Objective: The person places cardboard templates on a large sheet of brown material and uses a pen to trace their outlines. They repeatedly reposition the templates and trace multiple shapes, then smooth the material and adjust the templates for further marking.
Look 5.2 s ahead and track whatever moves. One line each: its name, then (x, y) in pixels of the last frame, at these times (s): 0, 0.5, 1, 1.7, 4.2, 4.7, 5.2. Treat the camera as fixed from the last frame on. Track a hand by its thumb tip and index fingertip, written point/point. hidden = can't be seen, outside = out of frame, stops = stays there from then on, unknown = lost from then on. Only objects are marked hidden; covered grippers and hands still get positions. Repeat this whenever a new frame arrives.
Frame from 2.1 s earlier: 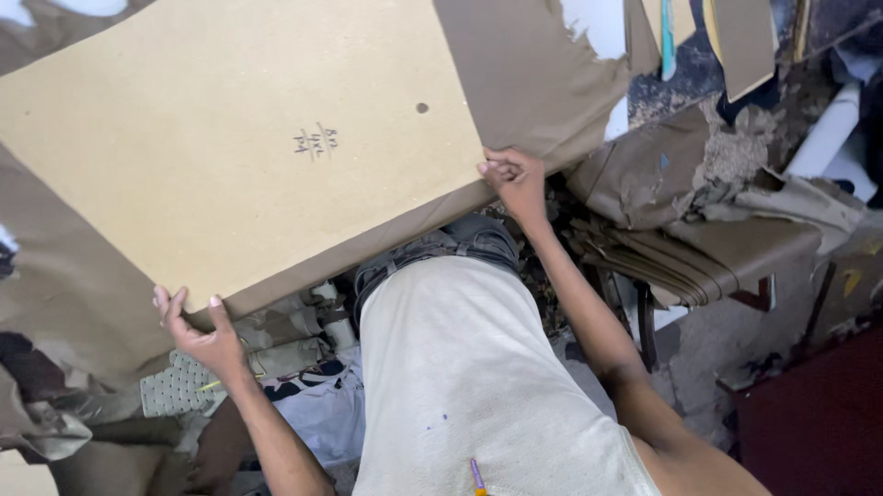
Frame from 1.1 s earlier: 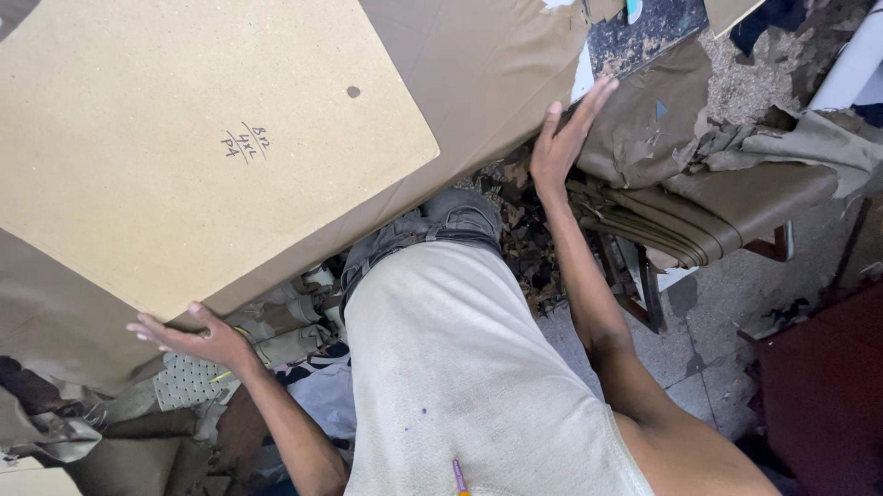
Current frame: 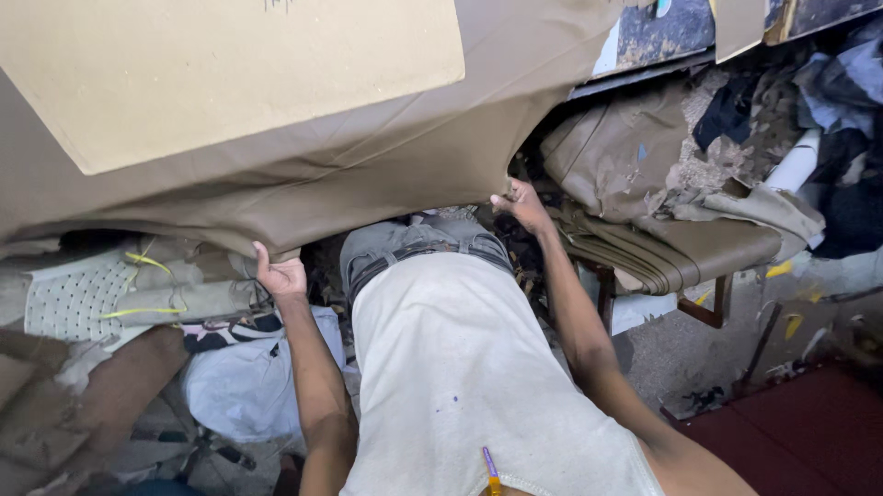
large tan cardboard template: (207, 62) (207, 62) (207, 62) (207, 62) outside outside outside
large brown leather sheet: (345, 152) (357, 192) (350, 187) (349, 174) (508, 58) outside outside
left hand: (242, 226)/(242, 204) (214, 313)/(217, 285) (200, 318)/(209, 292) (222, 305)/(239, 290) (141, 134)/(97, 116) outside outside
right hand: (475, 188)/(471, 170) (509, 202)/(500, 204) (511, 194)/(516, 213) (525, 203)/(514, 202) (598, 64)/(622, 54) (593, 12)/(627, 8) outside

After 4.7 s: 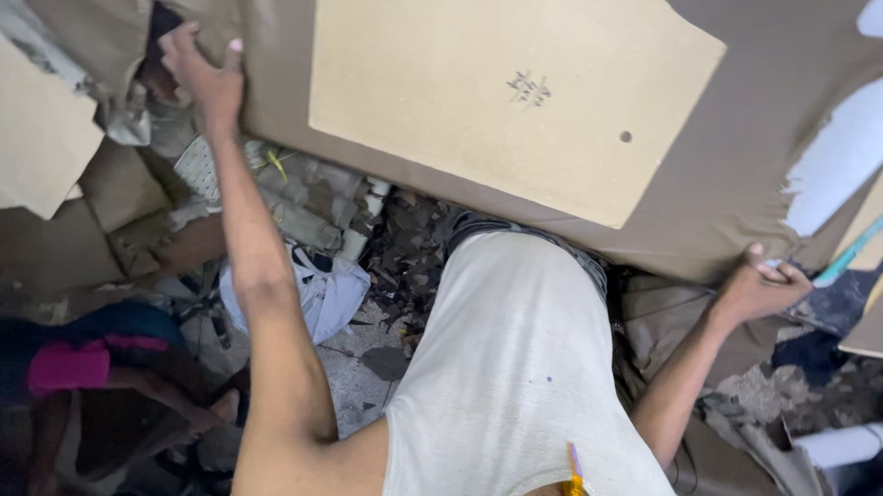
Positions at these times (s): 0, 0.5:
left hand: (245, 27)/outside (198, 21)/(187, 12)
right hand: (762, 236)/(796, 255) (802, 229)/(811, 240)

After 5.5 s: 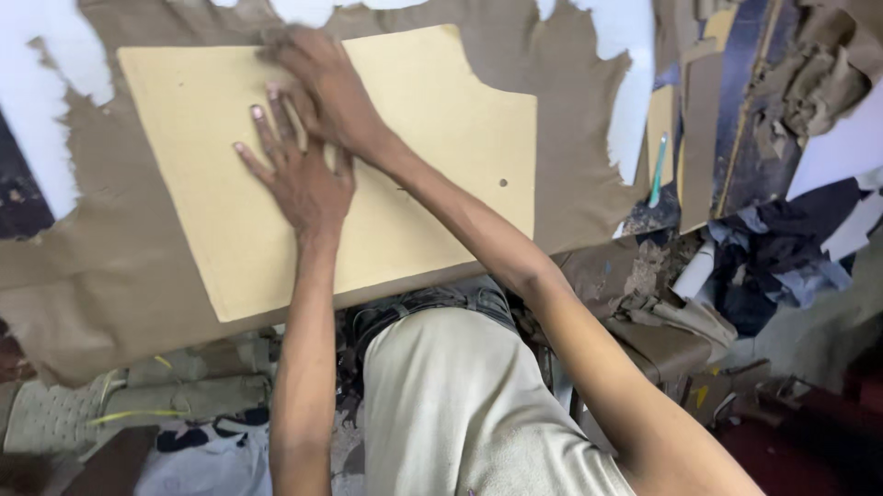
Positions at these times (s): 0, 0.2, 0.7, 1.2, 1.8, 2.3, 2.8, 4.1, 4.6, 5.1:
large tan cardboard template: (317, 168) (317, 168) (317, 168) (304, 168) (321, 160) (318, 159) (376, 171) (574, 179) (566, 182) (402, 149)
left hand: (347, 137)/(315, 96) (338, 148)/(309, 105) (304, 232)/(278, 199) (218, 322)/(182, 302) (218, 306)/(182, 284) (208, 305)/(187, 286) (328, 359)/(335, 352) (375, 192)/(381, 154) unknown
right hand: (288, 93)/(268, 48) (413, 127)/(420, 74) (545, 100)/(565, 57) (513, 237)/(522, 214) (515, 247)/(529, 221) (514, 248)/(531, 216) (502, 246)/(530, 190) (538, 270)/(571, 208) (543, 269)/(578, 202) (525, 235)/(557, 162)

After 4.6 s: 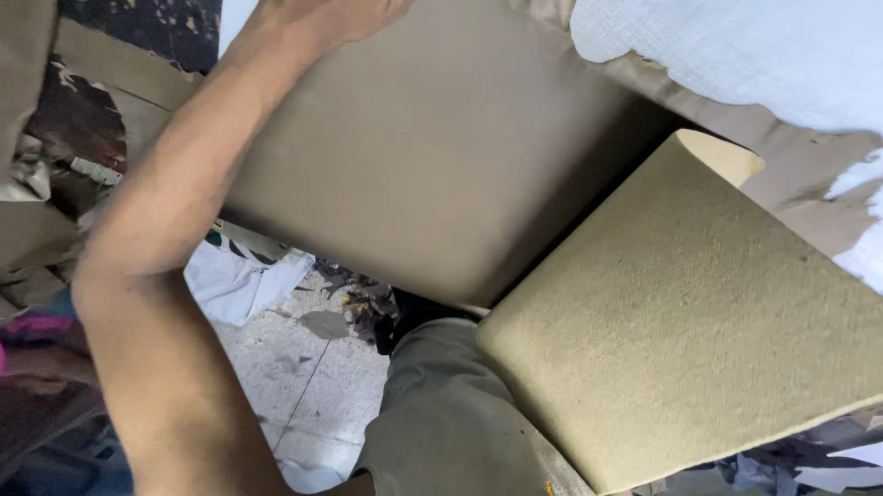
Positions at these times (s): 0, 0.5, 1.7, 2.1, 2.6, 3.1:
large tan cardboard template: (676, 324) (563, 161) (396, 278) (429, 281) (500, 219) (438, 289)
right hand: (584, 357)/(667, 340) (594, 317)/(684, 294) (434, 435)/(436, 424) (438, 420)/(456, 417) (600, 323)/(605, 314) (450, 428)/(465, 416)

